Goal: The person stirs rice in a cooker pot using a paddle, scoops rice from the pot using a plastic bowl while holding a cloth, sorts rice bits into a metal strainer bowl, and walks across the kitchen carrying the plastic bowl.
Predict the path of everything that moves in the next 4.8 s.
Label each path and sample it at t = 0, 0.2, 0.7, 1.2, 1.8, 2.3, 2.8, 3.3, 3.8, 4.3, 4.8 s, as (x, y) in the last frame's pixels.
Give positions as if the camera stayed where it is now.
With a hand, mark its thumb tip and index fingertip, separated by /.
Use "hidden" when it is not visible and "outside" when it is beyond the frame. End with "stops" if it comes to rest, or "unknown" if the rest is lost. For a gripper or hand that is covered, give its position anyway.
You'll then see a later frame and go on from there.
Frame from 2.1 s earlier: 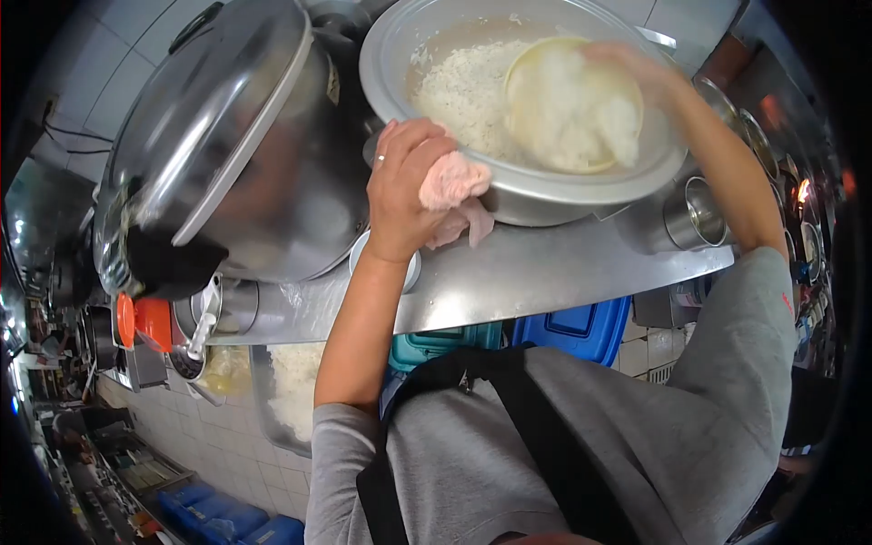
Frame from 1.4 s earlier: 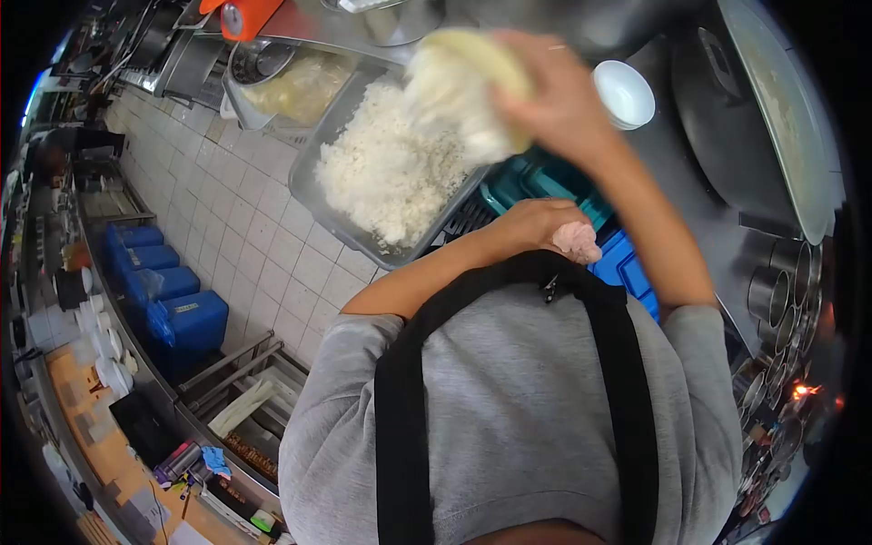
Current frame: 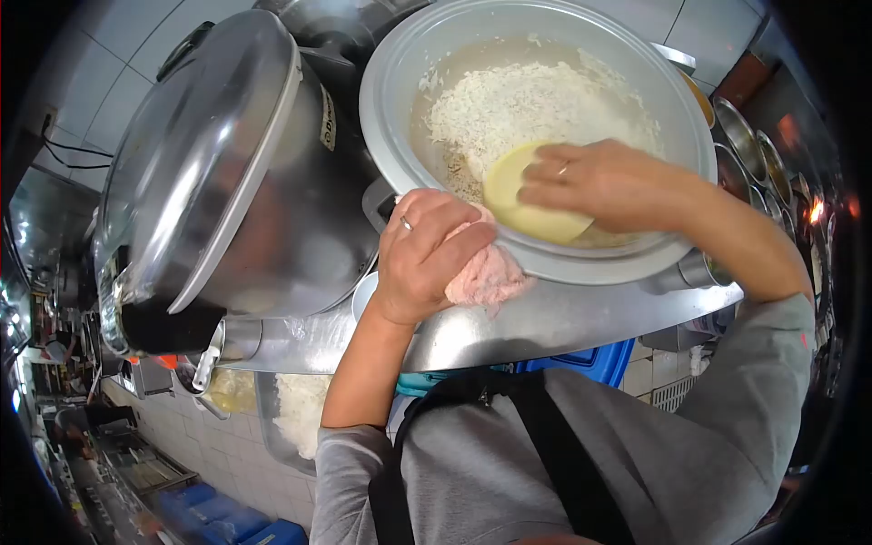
yellow plastic bowl: (537, 191) (500, 88) (579, 165) (529, 132) (506, 88) (581, 115) (535, 176) (503, 90) (554, 80) (511, 61) (473, 72)
pink cloth: (482, 270) (486, 260) (488, 263) (489, 264) (488, 263) (484, 265) (483, 262) (461, 264) (541, 295) (530, 289) (432, 230)
large metal rice cooker pot: (537, 139) (534, 136) (527, 139) (533, 141) (526, 140) (545, 147) (562, 150) (559, 151) (575, 155) (558, 164) (548, 131)
left hand: (496, 264)/(490, 228) (496, 257)/(491, 224) (497, 257)/(490, 223) (503, 265)/(490, 223) (500, 259)/(488, 222) (503, 268)/(489, 222) (506, 267)/(491, 222) (472, 252)/(465, 211) (541, 259)/(530, 226) (522, 250)/(513, 217) (435, 198)/(420, 169)
right hand: (575, 195)/(530, 181) (545, 80)/(508, 58) (610, 155)/(566, 143) (558, 127)/(516, 118) (543, 77)/(507, 67) (618, 94)/(572, 71) (562, 135)/(526, 119) (549, 82)/(529, 80) (597, 56)/(558, 18) (550, 49)/(511, 16) (494, 91)/(455, 100)

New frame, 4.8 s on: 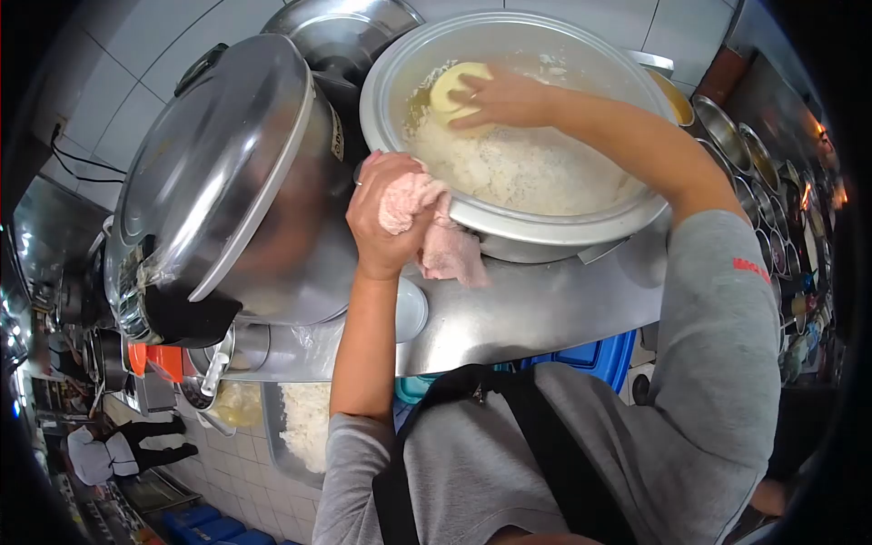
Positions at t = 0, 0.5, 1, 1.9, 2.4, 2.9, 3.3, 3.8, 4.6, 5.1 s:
yellow plastic bowl: (462, 90) (446, 133) (446, 108) (474, 142) (453, 102) (475, 130) (509, 174) (517, 121) (519, 168) (544, 102)
pink cloth: (431, 225) (427, 213) (427, 212) (429, 211) (430, 211) (428, 209) (428, 211) (430, 212) (429, 211) (420, 259)
left hand: (432, 197)/(418, 172) (427, 184)/(415, 163) (428, 185)/(414, 164) (431, 182)/(414, 162) (431, 183)/(417, 165) (432, 184)/(417, 165) (429, 184)/(416, 164) (428, 184)/(416, 165) (432, 184)/(413, 163) (432, 247)/(407, 215)
right hand: (482, 106)/(447, 116) (471, 127)/(433, 116) (468, 99)/(433, 93) (497, 142)/(454, 133) (478, 95)/(448, 91) (495, 107)/(462, 104) (535, 191)/(496, 187) (551, 110)/(504, 97) (510, 130)/(499, 133) (574, 74)/(561, 79)

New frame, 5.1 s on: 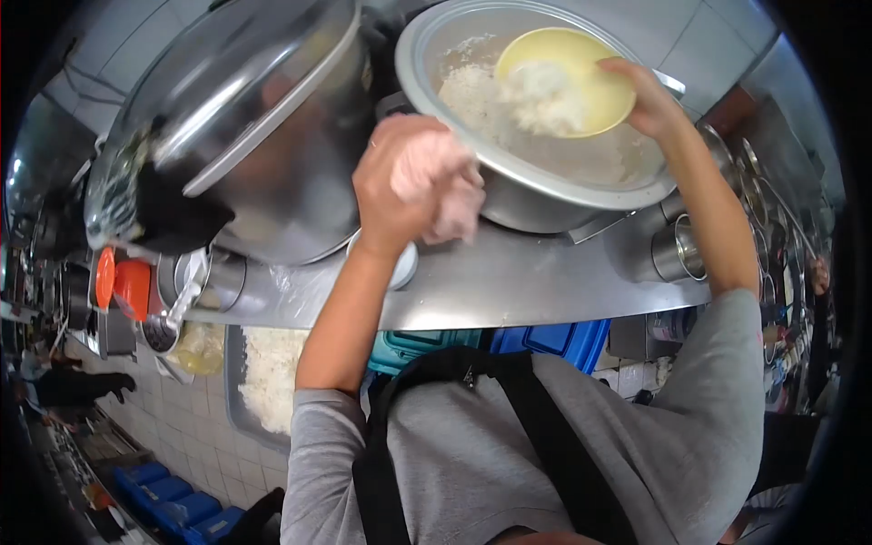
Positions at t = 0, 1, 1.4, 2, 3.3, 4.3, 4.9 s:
yellow plastic bowl: (565, 83) (472, 259) (714, 239) (716, 169) (468, 68) (466, 86) (476, 73)
pink cloth: (440, 183) (375, 385) (605, 234) (424, 141) (455, 159) (437, 147) (437, 147)
large metal rice cooker pot: (542, 114) (542, 114) (527, 109) (545, 105) (535, 87) (528, 87) (527, 89)
left hand: (455, 172)/(435, 140) (389, 390)/(369, 347) (612, 243)/(611, 198) (447, 124)/(429, 99) (463, 146)/(457, 114) (448, 138)/(439, 106) (451, 142)/(439, 108)
right hand: (598, 64)/(584, 67) (542, 329)/(576, 277) (721, 265)/(757, 270) (746, 200)/(763, 175) (488, 80)/(473, 51) (487, 97)/(458, 73) (501, 83)/(479, 55)

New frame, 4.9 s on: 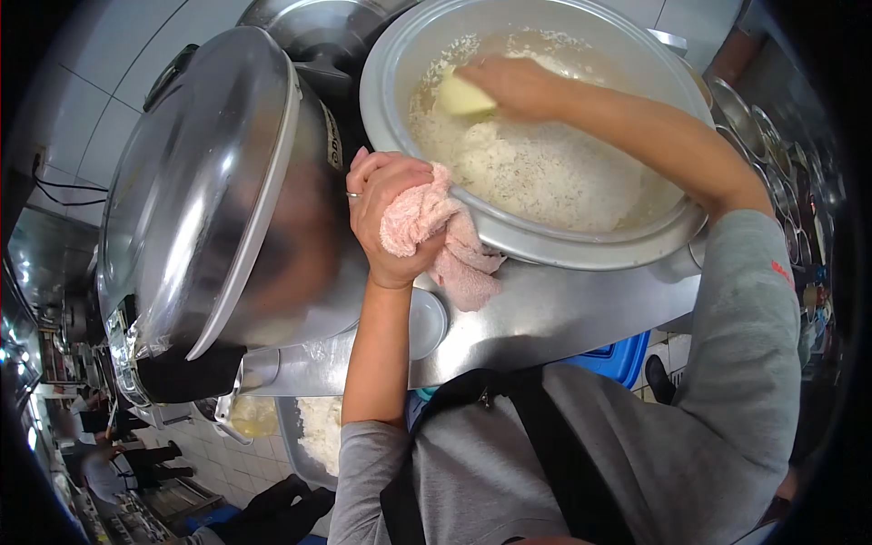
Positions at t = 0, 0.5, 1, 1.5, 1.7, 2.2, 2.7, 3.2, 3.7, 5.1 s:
yellow plastic bowl: (465, 94) (459, 103) (512, 171) (475, 138) (491, 149) (473, 133) (548, 180) (562, 186) (568, 133) (568, 147)
pink cloth: (439, 232) (430, 234) (426, 234) (420, 232) (420, 235) (416, 235) (423, 237) (424, 235) (419, 233) (452, 254)
large metal rice cooker pot: (535, 132) (542, 133) (547, 132) (547, 130) (549, 130) (545, 135) (541, 137) (541, 140) (546, 142) (565, 136)
left hand: (454, 219)/(429, 178) (451, 218)/(427, 179) (445, 213)/(426, 180) (437, 213)/(424, 179) (437, 214)/(424, 180) (439, 210)/(425, 176) (439, 213)/(424, 180) (437, 211)/(424, 178) (441, 209)/(424, 177) (459, 266)/(433, 239)
right hand: (497, 98)/(462, 71) (493, 96)/(455, 71) (533, 156)/(494, 152) (508, 142)/(463, 126) (516, 156)/(478, 151) (499, 134)/(460, 120) (570, 191)/(536, 197) (601, 197)/(549, 210) (602, 123)/(551, 108) (582, 84)/(568, 98)

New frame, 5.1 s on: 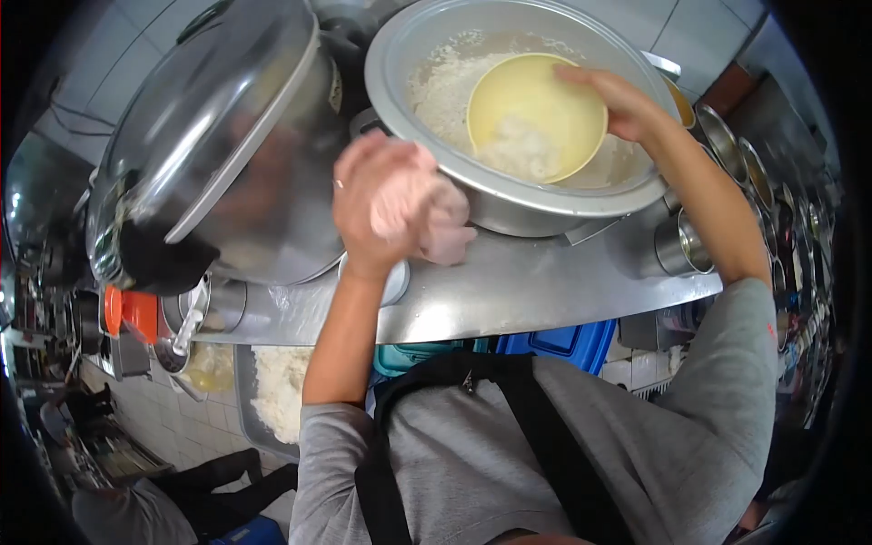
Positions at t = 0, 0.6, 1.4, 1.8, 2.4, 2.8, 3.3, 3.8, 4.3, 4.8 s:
yellow plastic bowl: (537, 119) (309, 280) (542, 322) (551, 281) (553, 284) (553, 284) (530, 285) stops
pink cloth: (424, 211) (398, 382) (438, 302) (464, 283) stops
clump of browned rice crust: (574, 92) (574, 92) (574, 92) (574, 92) (574, 95) (574, 76) (469, 74) (426, 233) (356, 272) (362, 279)
left hand: (425, 188)/(406, 158) (362, 416)/(350, 401) (425, 349)/(397, 301) (577, 104)/(579, 95) (585, 101)/(572, 82) (584, 69)/(572, 61) (477, 67)/(467, 57) (420, 194)/(403, 181) (339, 273)/(332, 260) (342, 280)/(333, 266)
right hand: (556, 68)/(545, 84) (374, 240)/(373, 183) (578, 310)/(584, 290) (585, 266)/(581, 262) (588, 266)/(587, 259) (587, 264)/(585, 260) (566, 268)/(566, 261) (470, 286)/(488, 236) (378, 286)/(377, 272) (374, 270)/(359, 254)

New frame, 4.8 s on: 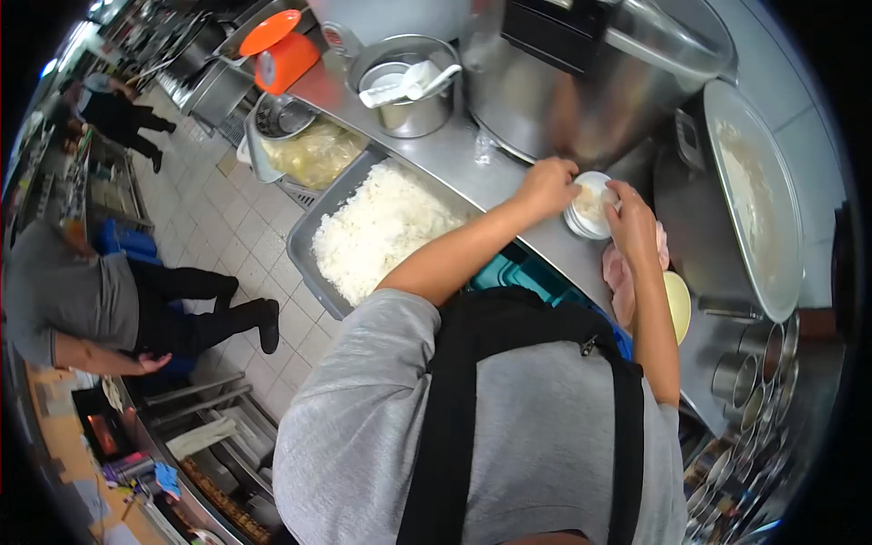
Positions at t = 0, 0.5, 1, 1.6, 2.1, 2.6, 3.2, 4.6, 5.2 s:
clump of browned rice crust: (590, 202) (600, 213) (604, 208) (604, 208) (604, 208) (604, 208) (597, 207) hidden (404, 197)
small white bowl: (593, 204) (593, 204) (593, 204) (601, 209) (601, 210) (604, 208) (602, 203) (493, 201) (610, 196)
metal strainer bowl: (285, 114) (285, 114) (285, 114) (285, 114) (284, 113) (272, 163) (421, 213) (466, 215) (392, 199)
left hand: (577, 188)/(574, 172) (576, 185)/(580, 176) (578, 179)/(576, 178) (268, 144)/(270, 145) (294, 131)/(278, 139) (256, 198)/(259, 200) (367, 250)/(370, 238) (414, 258)/(419, 244) (349, 248)/(349, 238)
right hand: (612, 204)/(611, 185) (624, 211)/(628, 200) (643, 213)/(645, 198) (628, 219)/(633, 205) (636, 228)/(642, 216) (636, 224)/(641, 215) (616, 230)/(617, 214) (538, 194)/(512, 190) (603, 227)/(606, 222)

